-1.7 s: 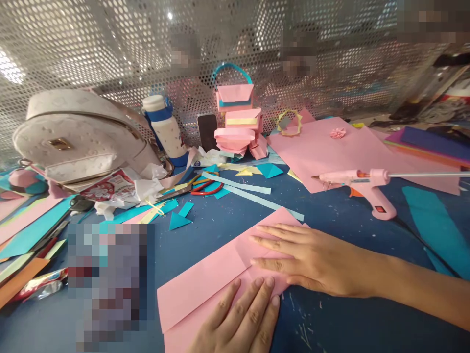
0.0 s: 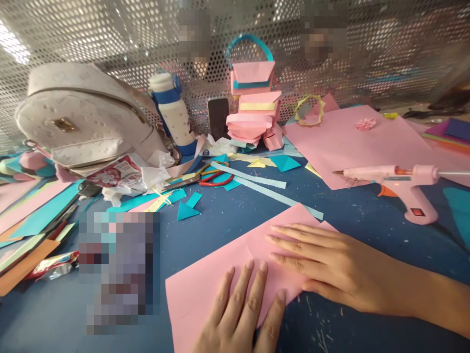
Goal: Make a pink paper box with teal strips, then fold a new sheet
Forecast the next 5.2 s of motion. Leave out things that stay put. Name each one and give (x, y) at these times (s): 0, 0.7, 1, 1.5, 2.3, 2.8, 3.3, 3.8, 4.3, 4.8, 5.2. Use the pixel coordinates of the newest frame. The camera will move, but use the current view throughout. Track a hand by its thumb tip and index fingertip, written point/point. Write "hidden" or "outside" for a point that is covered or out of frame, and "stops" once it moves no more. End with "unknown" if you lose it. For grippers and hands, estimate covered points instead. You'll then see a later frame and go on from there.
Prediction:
folded pink paper sheet: (241, 273) (241, 275) (241, 275) (242, 275) (242, 280) (241, 282) (244, 283) (243, 283) (249, 282) (248, 284) (248, 303)
left hand: (273, 326)/(283, 291) (270, 323)/(281, 290) (267, 323)/(283, 292) (272, 326)/(282, 292) (258, 320)/(289, 301) (264, 324)/(293, 304) (258, 326)/(283, 307) (268, 349)/(281, 309) outside/(284, 311) outside/(246, 349) outside
right hand: (302, 281)/(270, 259) (300, 282)/(271, 257) (301, 282)/(271, 258) (313, 332)/(270, 268) (347, 341)/(316, 265) (337, 326)/(310, 253) outside/(293, 305) (382, 298)/(357, 250) (280, 291)/(249, 254) (276, 288)/(246, 258) (274, 292)/(243, 257)

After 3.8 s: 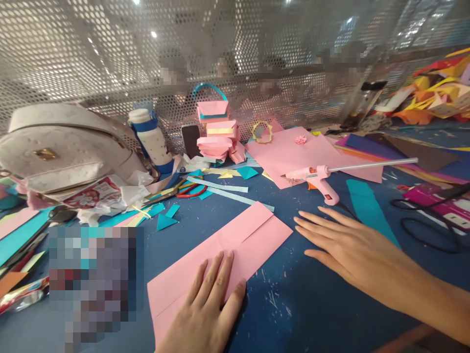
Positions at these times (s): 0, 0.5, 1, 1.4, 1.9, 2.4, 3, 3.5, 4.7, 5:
folded pink paper sheet: (215, 270) (217, 265) (215, 264) (214, 275) (221, 263) (222, 265) (219, 267) (212, 274) (223, 282) (221, 294)
left hand: (237, 319)/(243, 281) outside/(243, 279) outside/(214, 312) outside (229, 319)/(227, 272) (220, 317)/(209, 259) (202, 332)/(193, 271) (189, 352)/(170, 289) (225, 243)/(217, 240) (222, 269)/(207, 262)
right hand: (303, 254)/(286, 224) (241, 267)/(217, 243) (239, 266)/(213, 245) (237, 269)/(212, 246) (237, 269)/(215, 245) (235, 267)/(218, 237) (233, 260)/(216, 232) (262, 241)/(249, 213) (235, 220)/(220, 200) (232, 203)/(217, 199)

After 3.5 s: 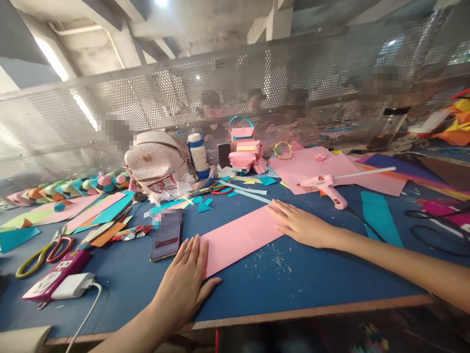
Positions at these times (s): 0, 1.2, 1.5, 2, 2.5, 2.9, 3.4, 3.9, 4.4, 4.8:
folded pink paper sheet: (236, 241) (244, 252) (243, 250) (232, 223) (239, 209) (243, 214) (249, 213) (247, 206) (248, 204) (246, 209)
left hand: (221, 278)/(210, 242) (246, 224)/(241, 223) (244, 235)/(234, 229) (227, 197)/(220, 195) (234, 203)/(232, 194) (236, 204)/(231, 190) (249, 216)/(239, 183) (236, 204)/(226, 186) (231, 200)/(236, 191) (237, 203)/(238, 191)
right hand: (275, 227)/(266, 208) (255, 201)/(246, 190) (253, 192)/(244, 189) (260, 187)/(265, 176) (248, 200)/(246, 198) (249, 200)/(251, 177) (246, 206)/(254, 178) (261, 193)/(249, 192) (255, 197)/(247, 192) (253, 203)/(244, 199)

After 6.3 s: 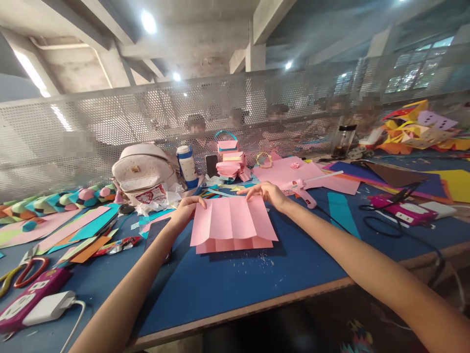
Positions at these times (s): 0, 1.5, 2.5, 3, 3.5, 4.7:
folded pink paper sheet: (232, 223) (230, 219) (237, 250) (232, 234) (236, 229) (237, 206)
left hand: (205, 200)/(208, 201) (213, 197)/(210, 203) (223, 287)/(234, 280) (221, 260)/(234, 249) (223, 245)/(235, 238) (217, 209)/(205, 199)
right hand: (253, 189)/(245, 198) (252, 187)/(251, 189) (275, 266)/(266, 270) (259, 244)/(250, 245) (252, 215)/(244, 204) (251, 204)/(247, 199)

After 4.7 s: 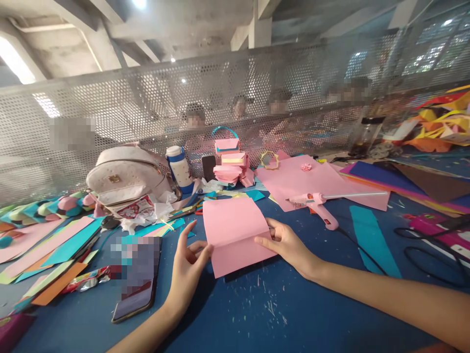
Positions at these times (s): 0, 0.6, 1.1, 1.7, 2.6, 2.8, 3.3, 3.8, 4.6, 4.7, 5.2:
folded pink paper sheet: (236, 235) (233, 237) (232, 232) (231, 231) (233, 231) (232, 235) (225, 236) (227, 235) (244, 251) (247, 259) (239, 267)
left hand: (210, 240)/(195, 220) (216, 248)/(216, 240) (217, 248)/(221, 249) (212, 249)/(214, 245) (216, 251)/(221, 250) (222, 259)/(228, 257) (218, 259)/(223, 260) (218, 260)/(223, 259) (212, 279)/(222, 261) (222, 300)/(223, 277) (225, 324)/(241, 305)
right hand: (254, 237)/(250, 222) (255, 242)/(253, 241) (254, 238)/(252, 237) (256, 231)/(251, 230) (258, 233)/(251, 231) (242, 250)/(236, 244) (231, 249)/(230, 250) (254, 238)/(253, 242) (260, 228)/(247, 209) (259, 233)/(246, 218) (244, 239)/(228, 230)

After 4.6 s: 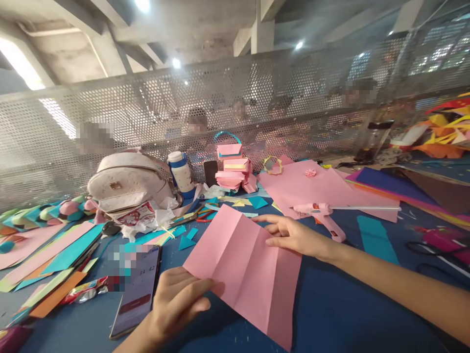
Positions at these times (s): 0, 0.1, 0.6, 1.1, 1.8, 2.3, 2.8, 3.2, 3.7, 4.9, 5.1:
folded pink paper sheet: (246, 270) (249, 278) (241, 284) (207, 253) (222, 281) (242, 278) (236, 274) stops
left hand: (213, 305)/(223, 283) (223, 328)/(224, 300) (226, 352)/(243, 328) (194, 259)/(197, 256) (186, 276)/(168, 246) (208, 316)/(221, 306) (209, 321)/(222, 306) (210, 319)/(221, 305) (213, 316)/(220, 307) (216, 299)/(222, 310) (213, 300)/(219, 310)
right hand: (263, 242)/(249, 220) (262, 247)/(248, 229) (246, 253)/(229, 242) (246, 238)/(236, 229) (255, 269)/(237, 242) (263, 256)/(250, 239) (267, 300)/(262, 300) (261, 307)/(246, 302) (269, 304)/(265, 308) (252, 302)/(258, 300) (242, 297)/(251, 299)

